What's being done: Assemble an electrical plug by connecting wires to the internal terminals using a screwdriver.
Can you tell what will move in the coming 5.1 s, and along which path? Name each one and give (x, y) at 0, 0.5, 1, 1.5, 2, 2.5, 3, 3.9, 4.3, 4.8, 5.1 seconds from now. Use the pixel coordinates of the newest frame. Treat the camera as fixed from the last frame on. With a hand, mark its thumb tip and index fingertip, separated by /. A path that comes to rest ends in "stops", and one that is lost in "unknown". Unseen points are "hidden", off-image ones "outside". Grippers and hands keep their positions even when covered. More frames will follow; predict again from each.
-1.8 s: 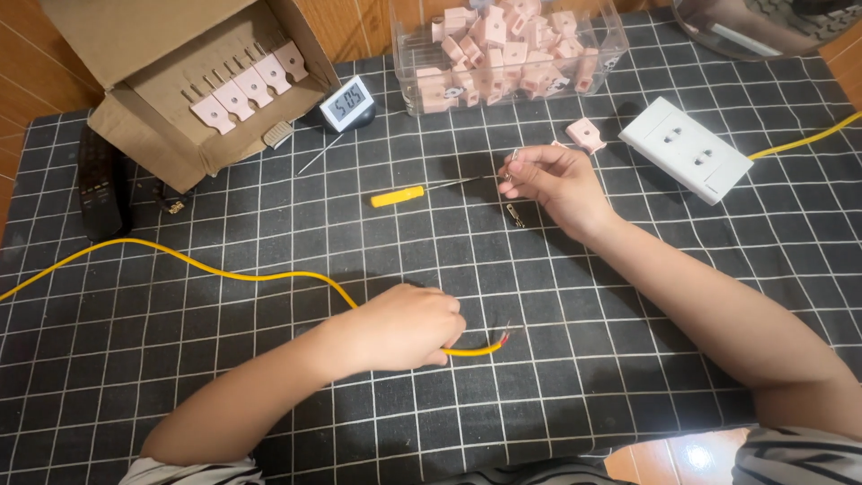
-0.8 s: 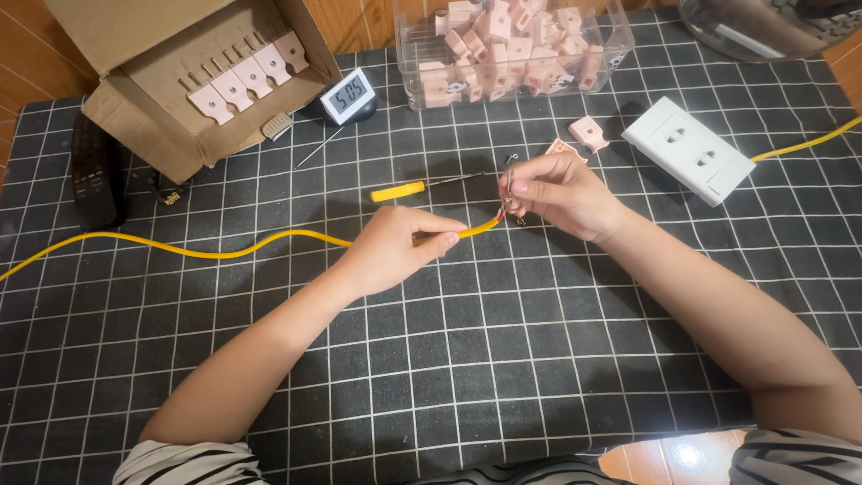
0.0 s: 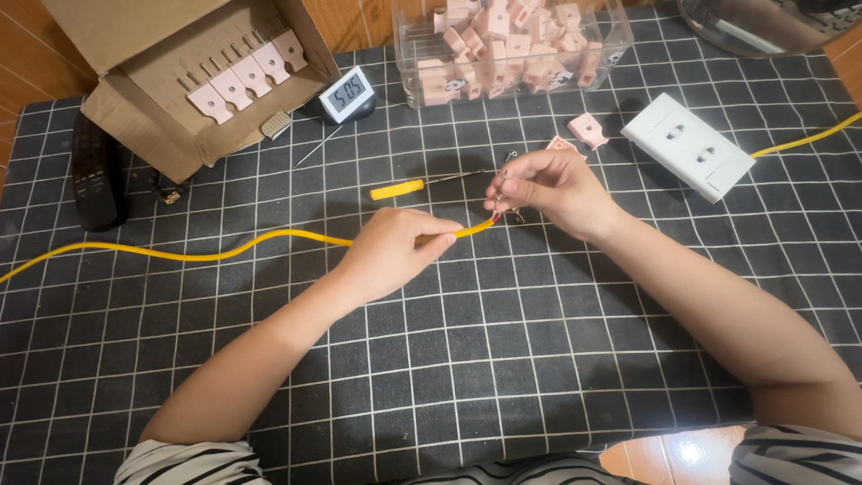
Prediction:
yellow-handled screwdriver: (415, 186) (416, 188) (423, 184) (426, 186) (431, 189) (428, 196) (428, 193) (452, 244) stops
metal plug prong: (501, 186) (507, 172) (505, 170) (505, 171) (505, 170) (507, 170) (507, 167) (496, 165) (492, 163) (485, 154) (497, 162)
metal plug prong: (517, 214) (517, 214) (517, 214) (517, 214) (517, 214) (517, 214) (517, 214) (511, 210) (507, 178) (511, 159) (508, 165)
left hand: (449, 236)/(464, 226) (405, 199)/(416, 177) (418, 184)/(419, 174) (423, 193)/(432, 188) (427, 195)/(438, 191) (429, 203)/(433, 187) (428, 197)/(435, 182) (448, 250)/(453, 233) (448, 249)/(456, 230) (449, 245)/(461, 220) (451, 252)/(464, 229)
right hand: (501, 187)/(494, 184) (510, 165)/(505, 163) (511, 162)/(507, 159) (506, 168)/(504, 166) (507, 166)/(504, 166) (507, 168)/(506, 164) (509, 161)/(505, 163) (512, 219)/(518, 210) (508, 175)/(507, 171) (523, 154)/(517, 150) (513, 165)/(510, 160)

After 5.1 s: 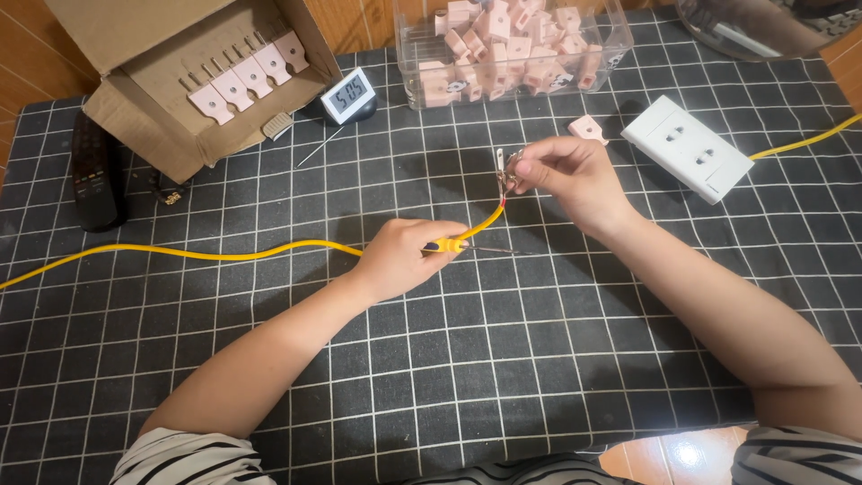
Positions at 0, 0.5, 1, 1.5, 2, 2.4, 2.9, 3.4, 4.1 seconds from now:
yellow-handled screwdriver: (457, 245) (449, 240) (440, 229) (438, 226) (442, 229) (436, 217) (422, 191) (423, 202) (425, 208)
metal plug prong: (500, 164) (497, 163) (495, 159) (492, 156) (495, 160) (493, 165) (488, 172) (487, 179) (492, 178)
metal plug prong: (512, 167) (508, 177) (507, 174) (507, 175) (512, 174) (508, 172) (502, 183) (496, 192) (497, 192)
left hand: (453, 255)/(467, 231) (458, 246)/(466, 234) (458, 240)/(462, 235) (455, 235)/(457, 231) (455, 239)/(456, 231) (433, 222)/(446, 195) (418, 194)/(428, 176) (418, 196)/(427, 194) (422, 202)/(418, 200)
right hand: (515, 167)/(513, 162) (513, 174)/(510, 169) (516, 172)/(511, 165) (514, 173)/(504, 164) (518, 173)/(503, 170) (515, 175)/(503, 171) (507, 187)/(494, 182) (501, 195)/(490, 191) (501, 193)/(492, 186)

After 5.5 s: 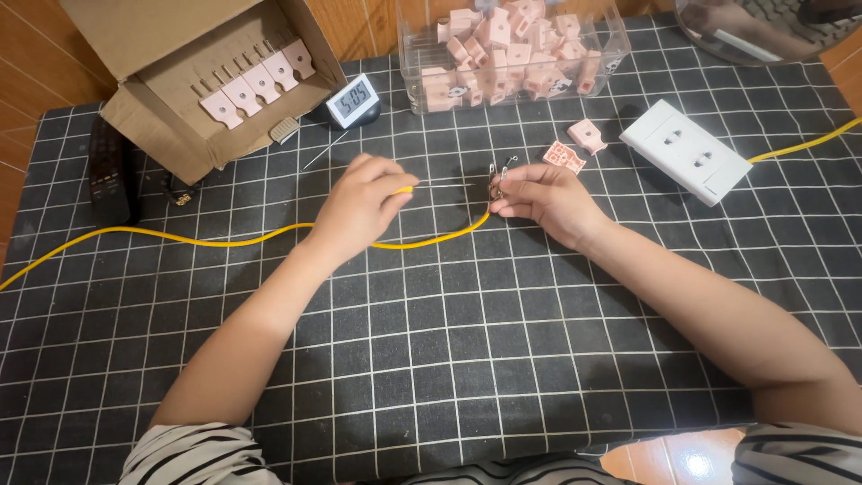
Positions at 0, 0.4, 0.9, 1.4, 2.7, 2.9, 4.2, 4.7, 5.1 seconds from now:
yellow electrical cable: (253, 241) (254, 242) (260, 249) (259, 248) (264, 266) stops
metal plug prong: (493, 175) (482, 170) (484, 169) (489, 173) (489, 180) (489, 182) (468, 209) stops
metal plug prong: (501, 181) (498, 179) (497, 174) (502, 181) (504, 180) (506, 183) (487, 201) stops
pink plug housing base: (563, 158) (563, 158) (563, 158) (556, 157) (499, 193) (499, 195) (474, 219) (471, 228) (479, 224)
left hand: (409, 194)/(417, 183) (456, 235)/(460, 226) (462, 237)/(467, 232) (463, 238)/(471, 231) (466, 250)/(491, 228) (468, 252)/(492, 230) (469, 224)/(473, 218) (470, 220)/(472, 202) (474, 214)/(473, 184)
right hand: (503, 185)/(495, 182) (501, 184)/(492, 182) (588, 142)/(586, 125) (550, 155)/(563, 147) (490, 203)/(484, 184) (491, 200)/(484, 186) (477, 213)/(464, 210) (464, 230)/(454, 222) (470, 228)/(460, 218)

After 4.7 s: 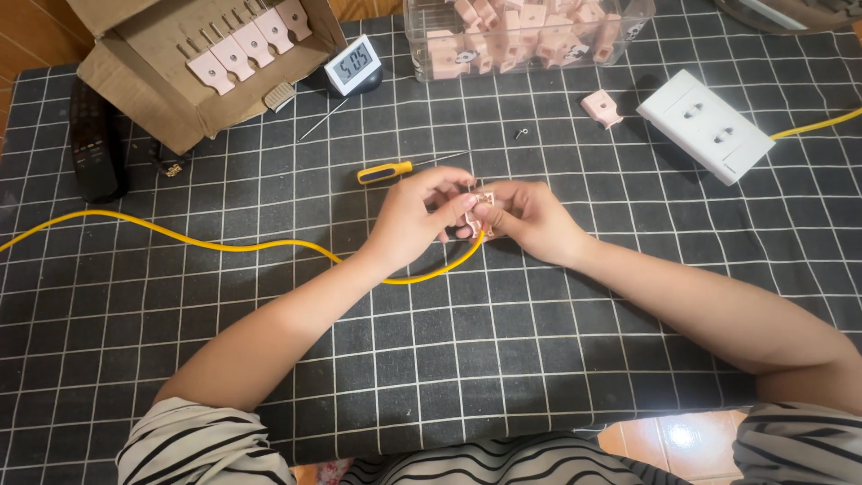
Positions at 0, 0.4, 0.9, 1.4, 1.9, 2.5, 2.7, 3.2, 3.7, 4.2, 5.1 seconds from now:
yellow electrical cable: (253, 248) (258, 246) (257, 248) (232, 245) (253, 231) (260, 196) (254, 232) (253, 237) (250, 241) (252, 235) (248, 257)
metal plug prong: (471, 190) (475, 184) (481, 177) (486, 169) (492, 162) (485, 166) (481, 168) (480, 171) (475, 170) (471, 169) (469, 199)
metal plug prong: (483, 189) (487, 183) (493, 177) (500, 170) (505, 163) (499, 168) (494, 168) (493, 171) (489, 170) (484, 169) (483, 200)
pink plug housing base: (480, 210) (482, 205) (486, 207) (491, 196) (492, 184) (487, 189) (485, 190) (484, 193) (486, 204) (481, 200) (476, 223)
pink plug housing cover: (601, 108) (601, 108) (615, 114) (538, 121) (415, 190) (415, 190) (419, 190) (426, 193) (479, 199) (478, 193) (477, 217)
left hand: (474, 199)/(476, 180) (478, 193)/(477, 160) (620, 128)/(603, 109) (532, 140)/(558, 91) (461, 237)/(471, 205) (460, 235)/(478, 221) (456, 218)/(469, 202) (431, 207)/(433, 178) (476, 220)/(485, 197) (473, 222)/(483, 197) (498, 153)/(516, 141)
right hand: (468, 210)/(457, 201) (473, 207)/(462, 197) (481, 207)/(468, 209) (488, 191)/(471, 195) (487, 177)/(472, 175) (480, 181)/(469, 175) (478, 184)/(468, 179) (476, 187)/(462, 182) (470, 200)/(459, 184) (471, 215)/(456, 181) (463, 236)/(456, 212)

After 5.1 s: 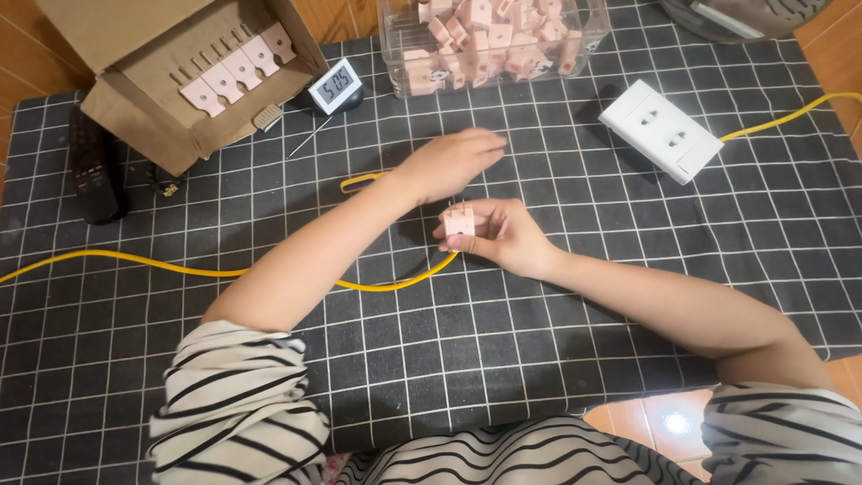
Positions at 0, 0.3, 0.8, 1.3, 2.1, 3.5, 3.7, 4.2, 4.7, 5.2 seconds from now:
yellow electrical cable: (232, 273) (233, 271) (245, 256) (241, 252) (233, 263) (230, 253) (229, 253) (227, 250) (208, 247) (213, 250)
metal plug prong: (451, 206) (458, 194) (470, 174) (466, 173) (452, 319) (458, 165) (456, 166) (451, 170) (395, 112) (426, 139)
metal plug prong: (465, 206) (472, 194) (483, 174) (479, 172) (438, 321) (470, 166) (469, 168) (466, 172) (408, 109) (442, 139)
pink plug housing base: (459, 229) (457, 235) (476, 202) (472, 201) (448, 311) (466, 193) (464, 195) (458, 197) (412, 143) (437, 169)
pink plug housing cover: (459, 224) (457, 231) (476, 196) (472, 196) (447, 307) (464, 190) (462, 191) (458, 193) (409, 143) (436, 168)
tiny metal nut: (501, 135) (501, 135) (501, 135) (501, 135) (501, 135) (501, 135) (501, 135) (501, 135) (501, 135) (455, 203)
left hand: (480, 158)/(497, 146) (445, 205)/(454, 207) (440, 206)/(446, 200) (441, 208)/(445, 201) (457, 215)/(466, 203) (459, 205)/(466, 200) (457, 208)/(459, 203) (467, 205)/(461, 190) (416, 140)/(422, 134) (433, 167)/(438, 157)
right hand: (446, 243)/(439, 219) (446, 255)/(436, 227) (461, 209)/(458, 186) (455, 211)/(455, 193) (451, 304)/(424, 291) (454, 213)/(450, 173) (455, 217)/(452, 167) (454, 221)/(470, 140) (436, 241)/(431, 175) (459, 211)/(463, 208)

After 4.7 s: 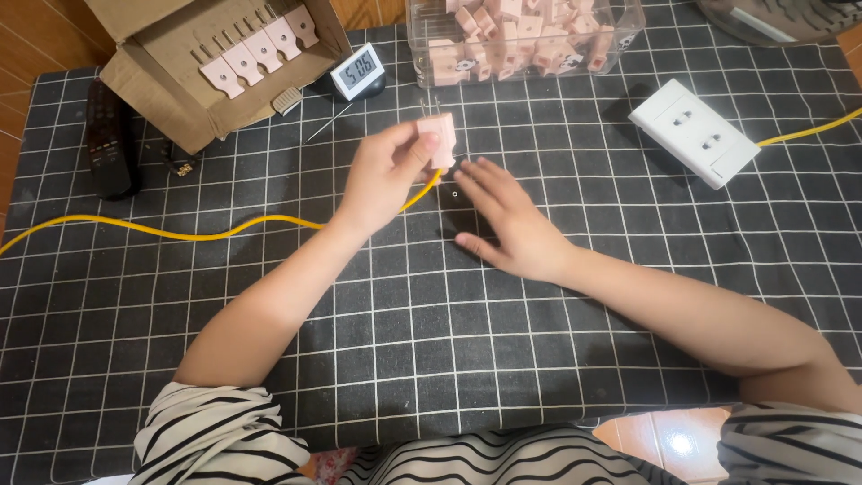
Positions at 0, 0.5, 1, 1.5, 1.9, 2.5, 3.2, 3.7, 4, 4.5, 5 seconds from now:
yellow electrical cable: (234, 232) (238, 235) (247, 258) (252, 255) (253, 253) (248, 245) (255, 240) (257, 234) stops
yellow-handled screwdriver: (405, 167) (405, 167) (405, 167) (405, 167) (405, 167) (401, 171) (434, 174) (431, 175) (431, 172) (437, 177) (454, 184)
metal plug prong: (423, 109) (451, 137) (475, 169) (468, 165) (469, 174) (496, 140) (496, 136) (495, 134) (495, 133) (491, 136) (488, 139)
metal plug prong: (436, 106) (468, 137) (489, 171) (482, 165) (484, 174) (509, 139) (509, 136) (509, 134) (509, 133) (504, 136) (500, 139)
pink plug housing base: (438, 140) (461, 168) (481, 198) (476, 192) (478, 198) (502, 166) (496, 164) (499, 161) (501, 161) (504, 160) (498, 165)
pink plug housing cover: (435, 140) (460, 166) (480, 197) (476, 188) (478, 194) (502, 162) (496, 160) (497, 157) (501, 156) (504, 156) (493, 162)
tiny metal nut: (455, 194) (475, 203) hidden hidden hidden hidden hidden hidden hidden hidden hidden
left hand: (443, 137)/(448, 132) (458, 165)/(462, 156) (483, 199)/(479, 189) (475, 192)/(470, 186) (478, 199)/(473, 189) (384, 183)/(396, 167) (436, 177)/(439, 168) (435, 166)/(428, 175) (433, 161)/(427, 170) (446, 174)/(436, 175) (457, 205)/(461, 189)
right hand: (455, 239)/(454, 173) (478, 211)/(483, 208) (485, 190)/(476, 196) (470, 210)/(468, 188) (465, 218)/(468, 196) (493, 176)/(496, 171) (488, 177)/(492, 166) (487, 173)/(492, 163) (492, 170)/(496, 165) (495, 171)/(498, 165) (481, 181)/(493, 171)

